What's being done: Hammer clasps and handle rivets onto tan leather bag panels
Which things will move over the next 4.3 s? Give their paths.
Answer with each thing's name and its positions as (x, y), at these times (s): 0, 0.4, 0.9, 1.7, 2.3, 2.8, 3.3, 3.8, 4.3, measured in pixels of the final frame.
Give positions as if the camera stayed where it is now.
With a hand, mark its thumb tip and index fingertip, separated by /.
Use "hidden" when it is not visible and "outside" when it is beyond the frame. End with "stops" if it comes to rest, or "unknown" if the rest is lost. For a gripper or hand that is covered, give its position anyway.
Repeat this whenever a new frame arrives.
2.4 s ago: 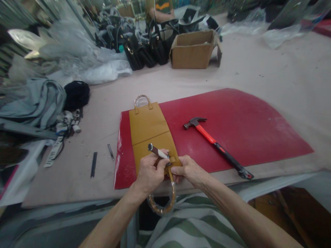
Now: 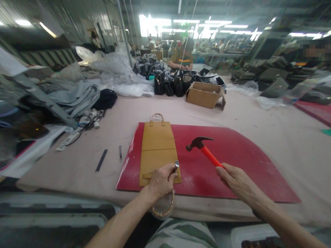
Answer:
red and black claw hammer: (221, 168) (211, 170) stops
T-shaped two-prong metal punch: (175, 169) (173, 169) (110, 150) (108, 163) stops
left hand: (174, 174)/(177, 173) (174, 172)/(177, 171) (118, 154)/(116, 160) (146, 177)/(148, 175) (145, 180)/(147, 182) (147, 182)/(154, 177) (145, 176)/(152, 171) (110, 151)/(106, 153) (108, 152)/(103, 156)
right hand: (217, 168)/(223, 179) (184, 171)/(181, 165) (176, 175)/(173, 171) (173, 176)/(169, 176) (175, 178)/(173, 180) (178, 175)/(173, 171) (181, 174)/(175, 171) stops

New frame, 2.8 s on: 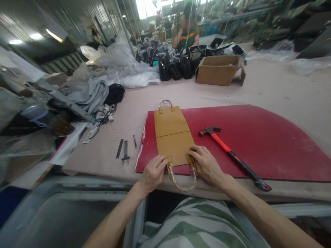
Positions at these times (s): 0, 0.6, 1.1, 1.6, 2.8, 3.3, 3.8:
flat black metal chisel: (119, 149) (119, 149) (121, 147) (122, 146) (167, 151) (171, 150) (174, 152)
left hand: (162, 165)/(168, 161) (160, 160)/(166, 155) (126, 141)/(123, 143) (125, 142)/(121, 146) (169, 155)/(169, 150) (172, 155)/(174, 150) (175, 155)/(178, 152)

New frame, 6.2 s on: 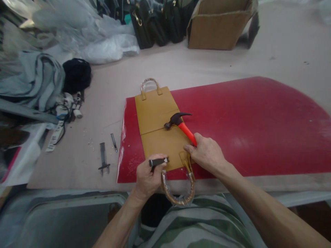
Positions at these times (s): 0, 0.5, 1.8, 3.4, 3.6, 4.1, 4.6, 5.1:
red and black claw hammer: (197, 145) (198, 146) (195, 146) (236, 177) (251, 157) (234, 150) stops
flat black metal chisel: (158, 162) (157, 160) (164, 162) (170, 159) (170, 158) (170, 159) (116, 136) (104, 146)
left hand: (163, 162)/(165, 159) (163, 161)/(164, 156) (168, 161)/(171, 158) (171, 160)/(174, 159) (172, 160)/(174, 159) (173, 160)/(175, 159) (123, 141)/(123, 144) (106, 149)/(107, 148)
right hand: (188, 145)/(193, 143) (188, 146)/(194, 143) (188, 145)/(194, 143) (236, 187)/(242, 198) (236, 162)/(248, 174) (194, 155)/(194, 147) (189, 168)/(192, 157) (189, 165)/(195, 156)

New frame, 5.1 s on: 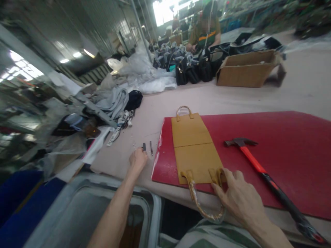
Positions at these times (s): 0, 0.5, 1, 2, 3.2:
red and black claw hammer: (263, 173) (263, 173) (263, 173) (263, 173) outside
thin metal hole punch: (152, 148) (150, 148) (171, 155) (197, 166) (199, 168)
left hand: (144, 152)/(144, 152) (152, 146)/(150, 150) (171, 151)/(169, 149) (197, 165)/(199, 168) (199, 170)/(202, 172)
right hand: (215, 180)/(221, 174) (214, 179)/(221, 176) (212, 181)/(220, 176) (222, 177)/(226, 174) (275, 181)/(281, 193)

